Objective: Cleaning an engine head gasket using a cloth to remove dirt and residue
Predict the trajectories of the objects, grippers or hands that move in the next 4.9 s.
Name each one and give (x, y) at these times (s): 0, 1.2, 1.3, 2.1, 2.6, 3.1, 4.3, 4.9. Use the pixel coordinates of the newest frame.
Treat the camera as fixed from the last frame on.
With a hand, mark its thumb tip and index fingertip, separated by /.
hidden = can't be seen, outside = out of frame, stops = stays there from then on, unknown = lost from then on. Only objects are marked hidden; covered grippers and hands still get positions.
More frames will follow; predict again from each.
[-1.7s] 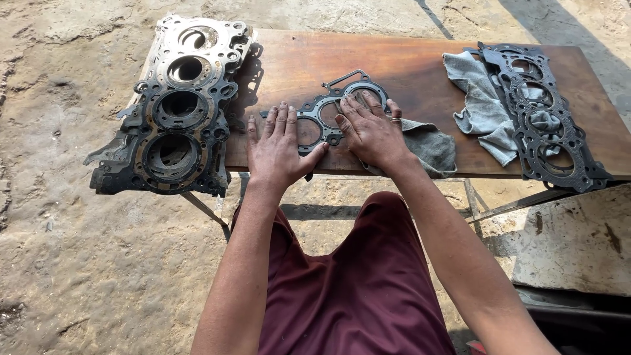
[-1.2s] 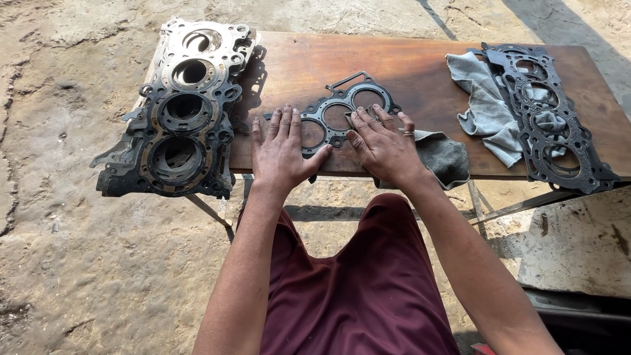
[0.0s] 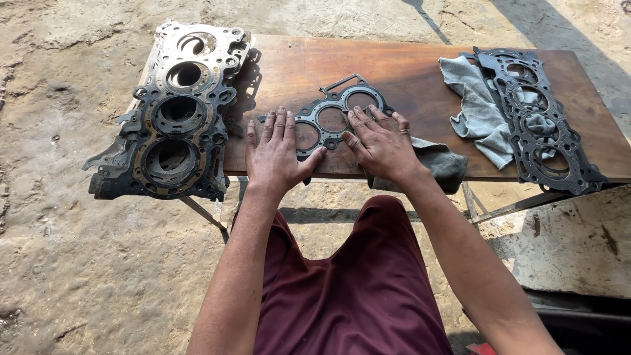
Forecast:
dark grey-green cloth: (428, 164) (420, 166) (419, 165) (395, 179) (393, 181) (396, 178) (391, 172) (396, 178)
left hand: (324, 151)/(291, 116) (324, 150)/(291, 116) (324, 150)/(291, 116) (316, 154)/(291, 114) (319, 146)/(290, 116) (306, 147)/(291, 116) stops
right hand: (343, 134)/(349, 115) (334, 134)/(347, 114) (331, 139)/(344, 119) (311, 157)/(321, 132) (335, 155)/(343, 130) (324, 154)/(334, 129) (316, 146)/(318, 125) (324, 163)/(324, 139)

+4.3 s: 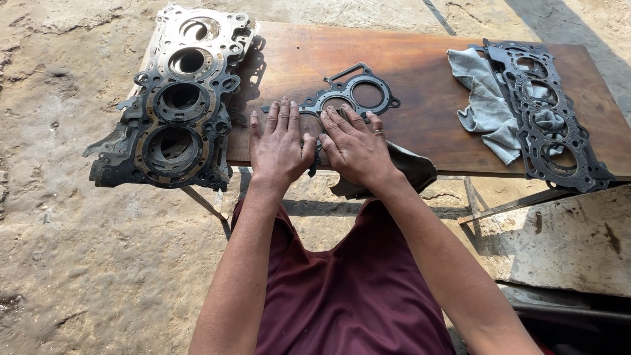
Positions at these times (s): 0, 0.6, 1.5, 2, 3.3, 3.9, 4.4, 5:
dark grey-green cloth: (396, 166) (402, 172) (402, 170) (397, 167) (389, 170) (376, 171) (386, 157) (380, 164)
right hand: (320, 137)/(323, 116) (328, 155)/(328, 131) (326, 152)/(327, 127) (323, 143)/(324, 121) (351, 141)/(356, 119) (368, 120)/(366, 105) (416, 97)/(417, 94) (382, 114)/(376, 109)

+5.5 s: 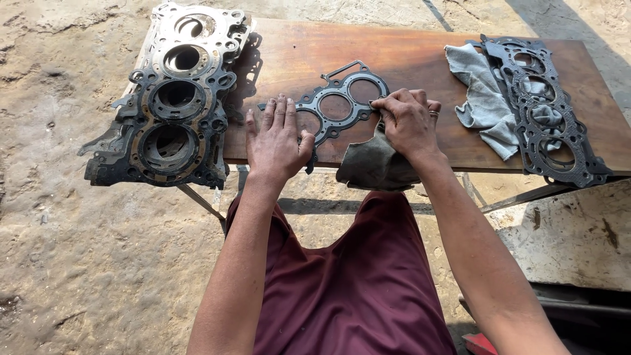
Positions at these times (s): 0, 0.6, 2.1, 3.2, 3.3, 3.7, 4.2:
three-hole metal head gasket: (333, 107) (332, 108) (330, 105) (331, 105) (332, 105) (339, 100) (347, 95)
dark grey-green cloth: (376, 162) (376, 161) (381, 148) (377, 160) (377, 162) (379, 160) (398, 145)
left hand: (304, 136)/(291, 103) (304, 136)/(291, 103) (305, 137)/(290, 103) (306, 135)/(290, 102) (306, 135)/(290, 103) (322, 138)/(312, 113) (338, 150)/(328, 112)
right hand: (381, 110)/(374, 106) (368, 111)/(356, 108) (376, 89)/(362, 71) (376, 123)/(365, 104) (374, 129)/(363, 110) (381, 113)/(368, 95) (426, 92)/(411, 73)

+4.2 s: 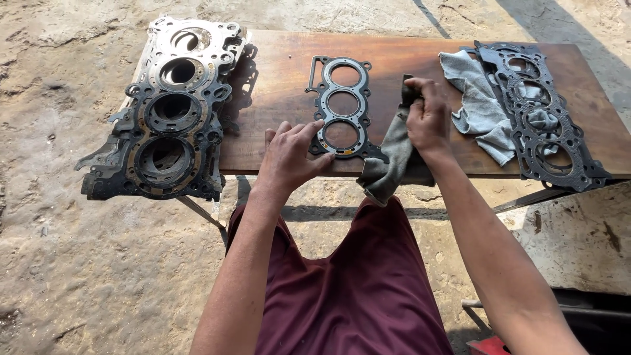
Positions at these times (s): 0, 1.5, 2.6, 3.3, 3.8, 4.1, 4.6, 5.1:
dark grey-green cloth: (394, 153) (387, 184) (382, 185) (374, 185) (371, 183) (372, 184) (363, 173) (367, 180)
left hand: (334, 159)/(323, 122) (352, 182)/(334, 139) (360, 179)/(337, 137) stops
right hand: (420, 100)/(406, 82) (381, 161)/(393, 143) (365, 151)/(379, 122) (356, 156)/(374, 127) (349, 149)/(367, 120) (344, 156)/(360, 123) (336, 138)/(351, 110) (348, 157)/(361, 124)

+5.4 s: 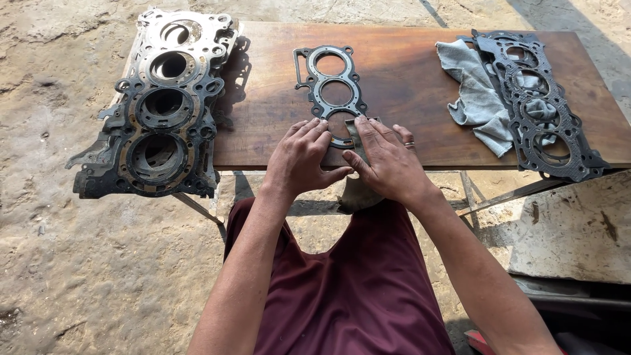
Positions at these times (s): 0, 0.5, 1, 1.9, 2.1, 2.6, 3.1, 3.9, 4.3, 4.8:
three-hole metal head gasket: (336, 95) (334, 94) (338, 95) (341, 98) (347, 102) (353, 111) (350, 74) (338, 116) stops
dark grey-green cloth: (363, 177) (358, 166) (366, 175) (365, 174) (369, 180) (372, 184) (399, 178) (408, 177) (469, 98) (385, 129)
left hand: (354, 172)/(331, 136) (354, 171)/(330, 136) (353, 173)/(331, 136) (354, 173)/(331, 139) (352, 172)/(331, 143) (359, 166)/(354, 157) (288, 105)/(300, 99) (319, 148)/(280, 134) (341, 161)/(292, 119) (339, 152)/(297, 113)
right hand: (343, 155)/(357, 122) (335, 128)/(342, 102) (353, 158)/(362, 126) (354, 165)/(362, 134) (366, 171)/(367, 148) (378, 173)/(373, 162) (429, 144)/(434, 135) (439, 136)/(436, 130) (552, 69)/(554, 55) (340, 143)/(335, 123)

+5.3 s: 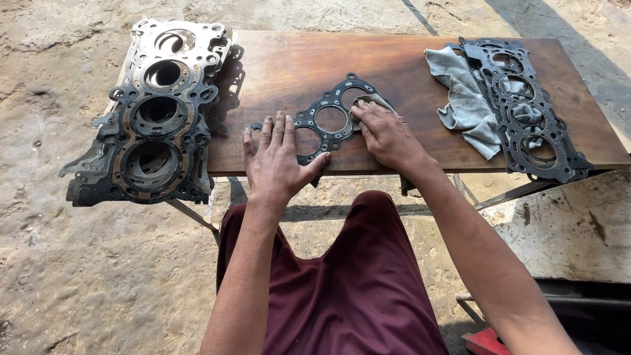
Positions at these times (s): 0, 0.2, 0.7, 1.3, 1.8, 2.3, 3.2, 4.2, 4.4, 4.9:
dark grey-green cloth: (384, 122) (394, 116) (384, 124) (386, 119) (385, 109) (392, 121) (382, 103) (368, 93) (367, 105) (364, 101)
right hand: (360, 124)/(349, 110) (372, 115)/(365, 97) (353, 129)/(346, 110) (361, 117)/(356, 99) (362, 103)/(357, 86) (368, 121)/(363, 102) (359, 101)/(355, 85) (343, 93)/(340, 70) (332, 108)/(324, 90) (329, 103)/(322, 86)

